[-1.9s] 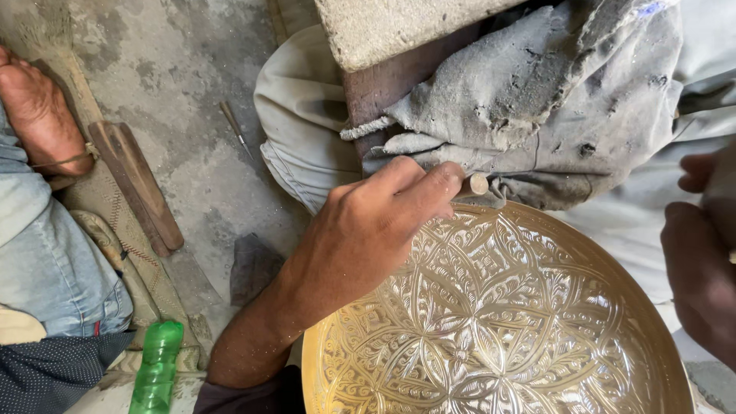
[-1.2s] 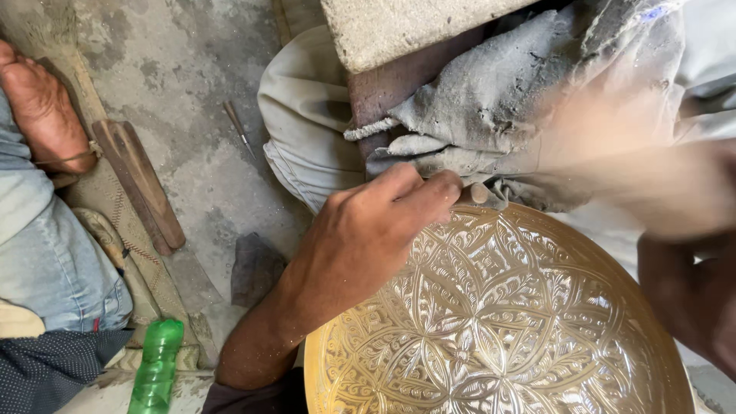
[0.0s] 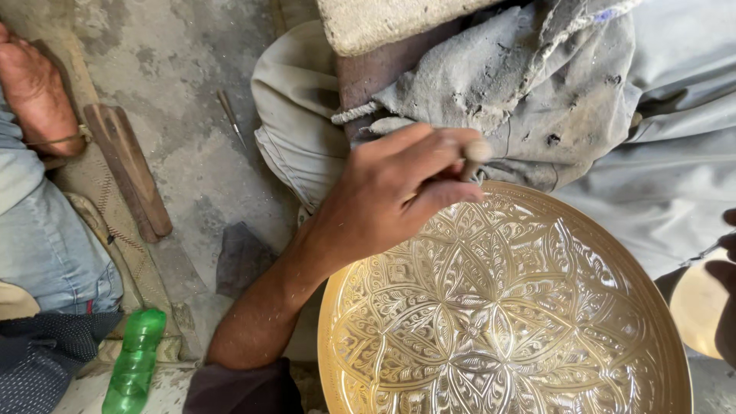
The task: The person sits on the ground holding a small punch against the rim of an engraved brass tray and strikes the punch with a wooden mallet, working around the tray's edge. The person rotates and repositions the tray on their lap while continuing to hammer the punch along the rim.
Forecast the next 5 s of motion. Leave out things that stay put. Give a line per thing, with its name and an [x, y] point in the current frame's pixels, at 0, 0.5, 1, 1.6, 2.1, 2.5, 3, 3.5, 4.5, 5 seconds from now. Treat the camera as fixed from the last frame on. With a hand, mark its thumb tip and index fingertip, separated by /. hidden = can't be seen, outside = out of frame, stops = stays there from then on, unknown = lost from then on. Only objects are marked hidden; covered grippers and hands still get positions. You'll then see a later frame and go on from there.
engraved brass tray: [500, 313] [498, 312] [465, 308] [476, 304] stops
small wooden-handled punch: [474, 159] [400, 184] [424, 180] [458, 170] [460, 167] [456, 167] [441, 163] [437, 170] [467, 163] [472, 172]
wooden mallet: [679, 162] [693, 144] [656, 133] [618, 159] [622, 153] [625, 156] [562, 173] [598, 198] [681, 198] [634, 182]
left hand: [473, 196]/[471, 152] [428, 208]/[411, 183] [431, 203]/[425, 168] [444, 197]/[447, 145] [444, 191]/[452, 152] [443, 192]/[445, 158] [438, 191]/[438, 158] [436, 192]/[436, 155] [460, 191]/[471, 143] [455, 192]/[474, 150]
right hand: [642, 262]/[659, 233] [615, 255]/[625, 205] [593, 238]/[609, 186] [592, 194]/[621, 153] [585, 202]/[609, 155] [595, 212]/[617, 161] [598, 219]/[613, 168] [579, 244]/[581, 192] [611, 186]/[627, 157] [584, 180]/[603, 151]

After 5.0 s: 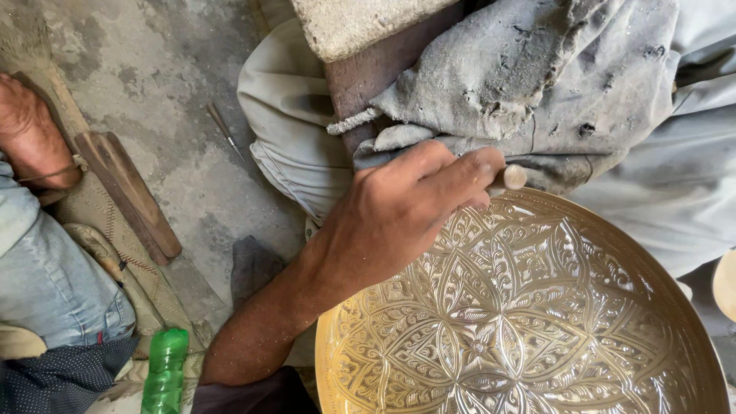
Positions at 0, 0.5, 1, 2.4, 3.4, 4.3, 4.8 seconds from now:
small wooden-handled punch: [509, 178] [510, 172] [514, 172] hidden [475, 180] [468, 182] outside
wooden mallet: [700, 162] [644, 148] [680, 148] [613, 168] [735, 156] [668, 135] [704, 126]
left hand: [488, 200]/[513, 154] [478, 195]/[505, 145] [468, 185]/[497, 155] [461, 198]/[476, 156] [456, 203]/[457, 171] [452, 212]/[451, 175] outside/[208, 400]
right hand: [635, 165]/[654, 127] [640, 176]/[657, 138] [645, 184]/[661, 147] [676, 194]/[682, 160] [674, 184]/[675, 151] [672, 190]/[666, 160] outside/[692, 195]

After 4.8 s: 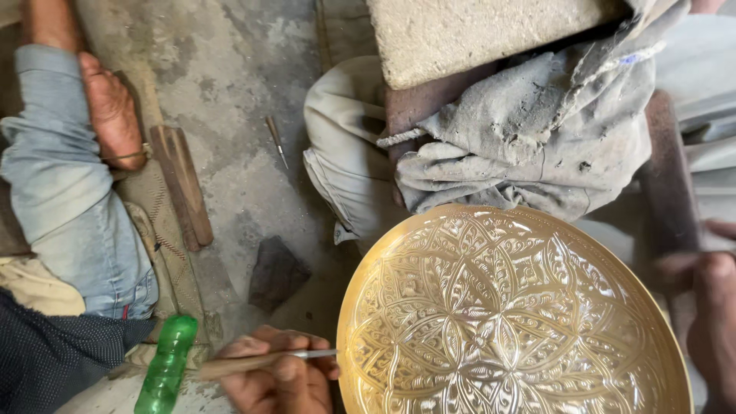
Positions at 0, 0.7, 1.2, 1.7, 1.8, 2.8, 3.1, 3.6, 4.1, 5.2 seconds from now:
engraved brass tray: [508, 322] [557, 360] [549, 344] stops
small wooden-handled punch: [262, 362] [421, 252] outside [702, 214] [702, 222] [695, 230] [687, 230] [684, 229] [690, 218] [653, 207]
wooden mallet: [670, 178] [713, 246] [694, 199] outside outside outside outside outside outside outside
left hand: [299, 344]/[264, 327] [449, 262]/[433, 237] [731, 243]/outside [675, 241]/[698, 205] [679, 243]/[708, 213] [661, 245]/[697, 215] [653, 239]/[688, 214] [647, 239]/[683, 215] [653, 237]/[693, 206] [623, 230]/[661, 203]
right hand: [707, 258]/[665, 234] outside [691, 257]/[719, 222] outside outside outside outside outside outside outside

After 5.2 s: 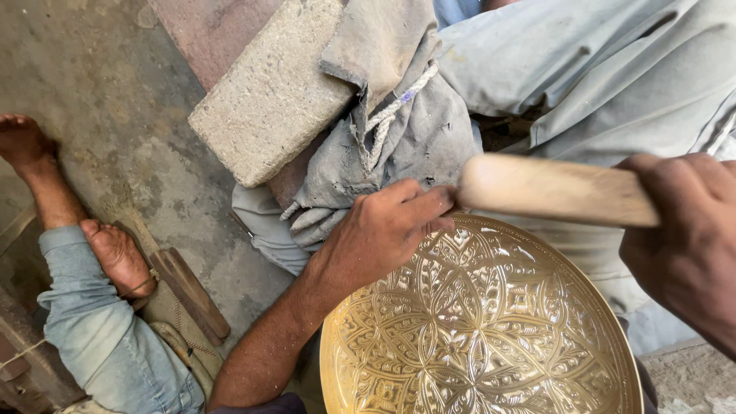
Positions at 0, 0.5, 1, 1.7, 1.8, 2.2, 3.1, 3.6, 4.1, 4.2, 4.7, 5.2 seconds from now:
small wooden-handled punch: [451, 198] [453, 202] [441, 206] [437, 206] [437, 208] [435, 208] [424, 209] [274, 330] [282, 307] [284, 302] [522, 189] [529, 209]
wooden mallet: [561, 191] [666, 141] [555, 200] [586, 187] [559, 186] [583, 158] [532, 208] [602, 176] [682, 276] [667, 276] [727, 182] [659, 215]
left hand: [441, 225]/[451, 194] [430, 223]/[446, 194] [432, 227]/[440, 195] [430, 229]/[432, 196] [427, 228]/[432, 195] [429, 231]/[430, 197] [425, 234]/[423, 207] [324, 305]/[317, 287] [300, 309]/[281, 298] [307, 299]/[286, 286] [510, 215]/[525, 172] [512, 229]/[538, 195]
right hand: [641, 212]/[630, 161] [643, 214]/[636, 163] [641, 216]/[632, 167] [638, 224]/[622, 179] [639, 229]/[620, 182] [630, 224]/[614, 176] [613, 235]/[607, 187] [576, 253]/[574, 225] [608, 340]/[606, 284] [615, 345]/[620, 294] [635, 287]/[660, 237] [667, 267]/[701, 221]

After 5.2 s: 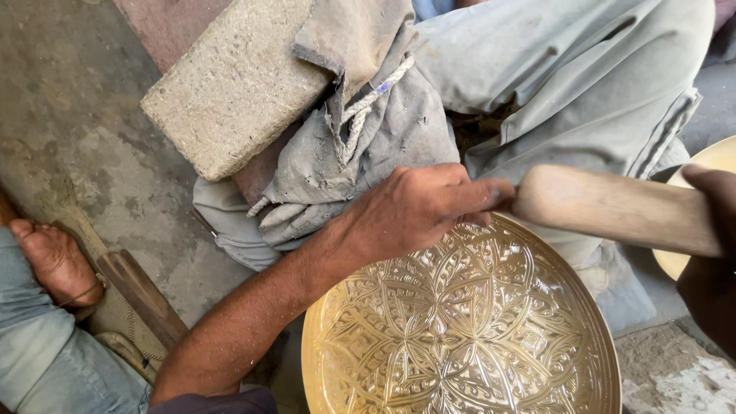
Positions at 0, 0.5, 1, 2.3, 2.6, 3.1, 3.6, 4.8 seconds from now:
small wooden-handled punch: [506, 202] [514, 201] [519, 197] [523, 190] [519, 192] [505, 199] [523, 227] [505, 183]
wooden mallet: [621, 209] [626, 210] [618, 204] [710, 184] [603, 198] [676, 179] [651, 228] [610, 186]
left hand: [489, 223]/[515, 189] [495, 224]/[521, 190] [500, 219]/[519, 189] [498, 215]/[516, 184] [495, 214]/[511, 182] [485, 213]/[511, 186] [489, 219]/[515, 214] [488, 205]/[503, 182]
right hand: [629, 259]/[659, 215] [639, 242]/[667, 203] [654, 222]/[677, 185] [662, 219]/[667, 184] [656, 216]/[669, 184] [630, 231]/[654, 209] [621, 234]/[629, 214] [618, 219]/[635, 187]

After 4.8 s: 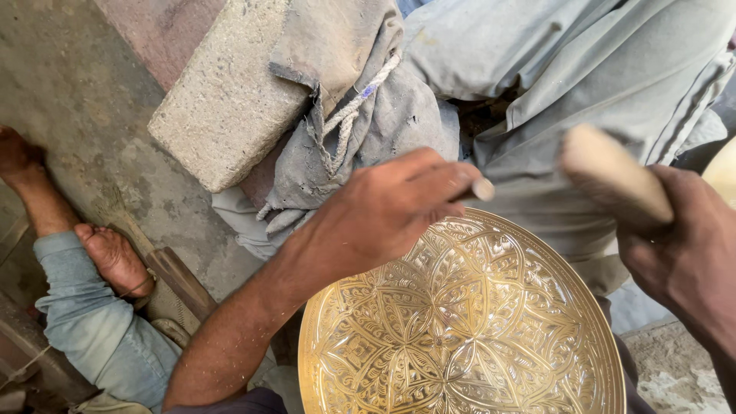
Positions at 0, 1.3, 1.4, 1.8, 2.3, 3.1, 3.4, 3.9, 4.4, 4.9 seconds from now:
small wooden-handled punch: [477, 191] [483, 199] [485, 199] [480, 196] [470, 194] [450, 194] [444, 203] [433, 205] [425, 205] [422, 203]
wooden mallet: [618, 178] [590, 188] [648, 185] [604, 180] [579, 185] [609, 143] [656, 169] [648, 160] [613, 149] [543, 175]
left hand: [462, 213]/[475, 190] [455, 204]/[478, 185] [455, 203]/[478, 186] [450, 208]/[469, 187] [448, 214]/[457, 189] [432, 216]/[442, 189] [425, 217]/[434, 194] [416, 220]/[424, 194] [409, 223]/[418, 193] [408, 223]/[415, 192]
right hand: [625, 215]/[646, 178] [656, 200]/[650, 153] [659, 203]/[649, 158] [645, 203]/[636, 178] [649, 194]/[639, 157] [624, 184]/[622, 142] [620, 189]/[616, 148] [610, 190]/[604, 152] [606, 194]/[597, 159] [600, 194]/[591, 160]

